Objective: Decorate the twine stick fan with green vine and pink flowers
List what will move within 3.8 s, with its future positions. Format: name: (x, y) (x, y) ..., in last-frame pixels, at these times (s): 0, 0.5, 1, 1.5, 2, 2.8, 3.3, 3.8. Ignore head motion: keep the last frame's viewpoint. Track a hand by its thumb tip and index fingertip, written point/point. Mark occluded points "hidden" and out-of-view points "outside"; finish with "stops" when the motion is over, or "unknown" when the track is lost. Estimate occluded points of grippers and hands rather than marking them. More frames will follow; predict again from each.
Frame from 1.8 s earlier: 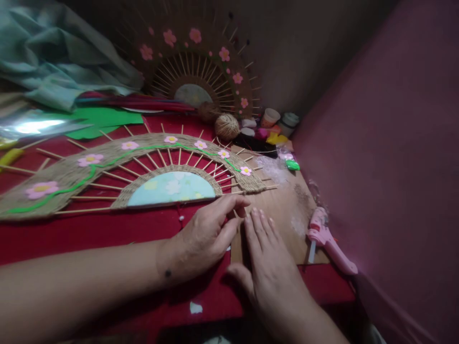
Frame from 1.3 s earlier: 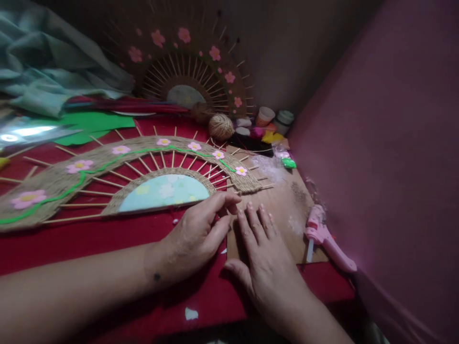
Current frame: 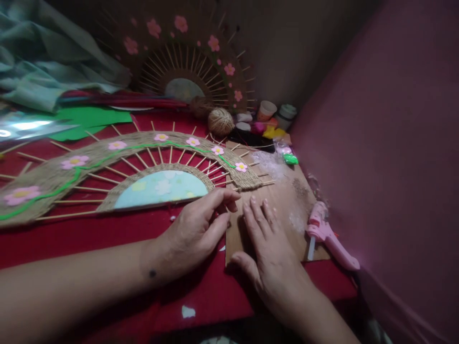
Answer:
thin green clay strand: hidden (249, 223) (250, 220) (248, 216) (251, 226) (256, 216) (258, 211) (254, 216)
left hand: (227, 214)/(240, 202) (254, 244)/(254, 211) (244, 227)/(245, 198) (251, 239)/(246, 204) (253, 248)/(261, 210) (248, 247)/(258, 214) (237, 219)/(248, 192) (246, 232)/(253, 200)
right hand: (230, 254)/(243, 206) (237, 264)/(255, 216) (229, 264)/(254, 207) (231, 251)/(252, 200) (229, 254)/(251, 201) (230, 274)/(244, 218) (225, 264)/(237, 211) (245, 251)/(261, 204)

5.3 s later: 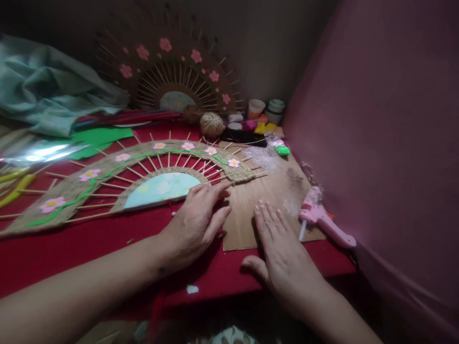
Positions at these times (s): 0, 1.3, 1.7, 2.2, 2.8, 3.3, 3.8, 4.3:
thin green clay strand: hidden hidden hidden hidden (238, 206) (242, 212) (237, 211) (253, 233)
left hand: (227, 207)/(234, 186) (223, 202)/(227, 182) (216, 201)/(227, 187) (220, 201)/(229, 187) (218, 199)/(226, 192) (228, 209)/(233, 208) (232, 217)/(234, 215) (246, 229)/(241, 227)
right hand: (240, 256)/(253, 210) (226, 237)/(231, 191) (226, 245)/(229, 200) (220, 247)/(225, 200) (250, 215)/(245, 192) (246, 231)/(251, 196) (229, 238)/(240, 194) (263, 225)/(249, 205)

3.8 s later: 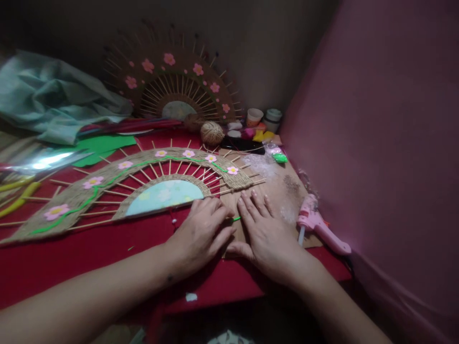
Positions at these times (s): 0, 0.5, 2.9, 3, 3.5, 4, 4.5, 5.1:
thin green clay strand: (237, 219) (252, 241) (240, 179) (239, 179) (237, 180) (236, 183) (235, 181) (238, 184)
left hand: (232, 225)/(234, 222) (245, 237)/(240, 235) (238, 170)/(235, 173) unknown
right hand: (229, 246)/(239, 202) (262, 232)/(248, 213) (252, 184)/(244, 188) (251, 184)/(242, 188) (248, 184)/(239, 188) (248, 186)/(238, 191) (247, 184)/(237, 188) (249, 182)/(240, 183)

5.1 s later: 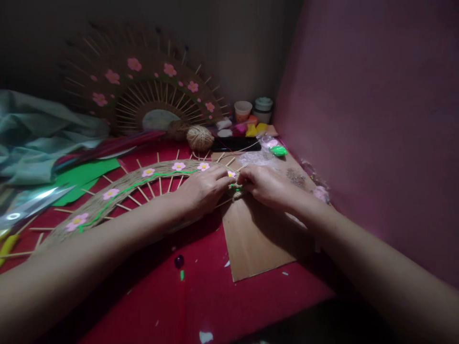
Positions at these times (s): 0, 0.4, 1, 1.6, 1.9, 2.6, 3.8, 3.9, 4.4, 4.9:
thin green clay strand: (237, 190) (242, 189) (241, 191) (246, 191) (246, 193) (241, 194) (236, 192) (239, 191) (236, 192) (234, 195)
left hand: (231, 189)/(236, 186) (237, 191)/(235, 195) (237, 191)/(235, 196) (240, 195)/(246, 191) (240, 195)/(245, 191) (233, 195)/(234, 189) (226, 189)/(229, 182) (225, 187)/(224, 182) (223, 219)/(223, 219) (226, 207)/(229, 199)
right hand: (248, 186)/(239, 189) (253, 182)/(243, 184) (252, 189)/(245, 194) (256, 191)/(242, 196) (255, 192)/(244, 196) (249, 192)/(242, 193) unknown

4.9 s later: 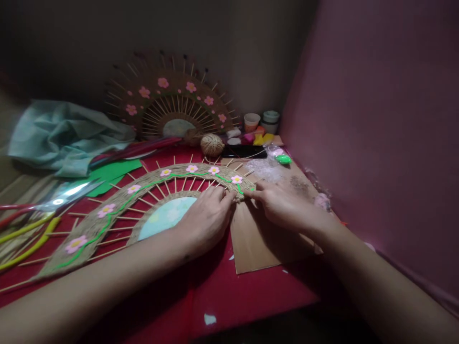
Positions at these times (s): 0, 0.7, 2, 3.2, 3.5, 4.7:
thin green clay strand: (242, 192) (252, 191) (226, 195) stops
small bag of green clay: (283, 160) (283, 160) (269, 161) (217, 233) stops
left hand: (233, 206)/(236, 200) (241, 206)/(244, 195) (228, 256)/(233, 263) (207, 212)/(212, 220) (207, 208)/(207, 220) (211, 218)/(205, 228)
right hand: (261, 199)/(243, 198) (273, 196)/(255, 196) (258, 156)/(260, 157) (215, 210)/(220, 216) (221, 205)/(223, 212) (213, 219)/(220, 220)

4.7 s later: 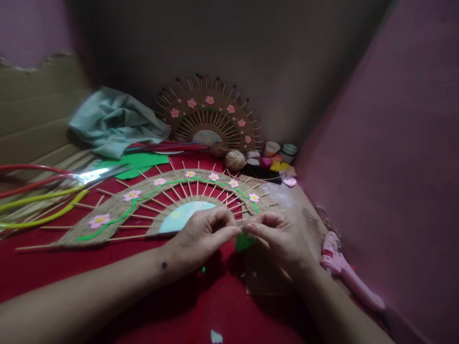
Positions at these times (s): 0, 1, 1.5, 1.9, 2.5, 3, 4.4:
small bag of green clay: (245, 240) (277, 163) (264, 165) stops
small bag of pink clay: (289, 181) (289, 181) (290, 177) (292, 171) (241, 215) (242, 216) (240, 223)
left hand: (241, 227)/(232, 235) (241, 260)/(245, 269) (240, 259)/(241, 269) (243, 254)/(246, 259) (228, 196)/(224, 207) (230, 199)/(228, 210) (233, 213)/(231, 220)
right hand: (245, 228)/(249, 230) (281, 147)/(285, 146) unknown

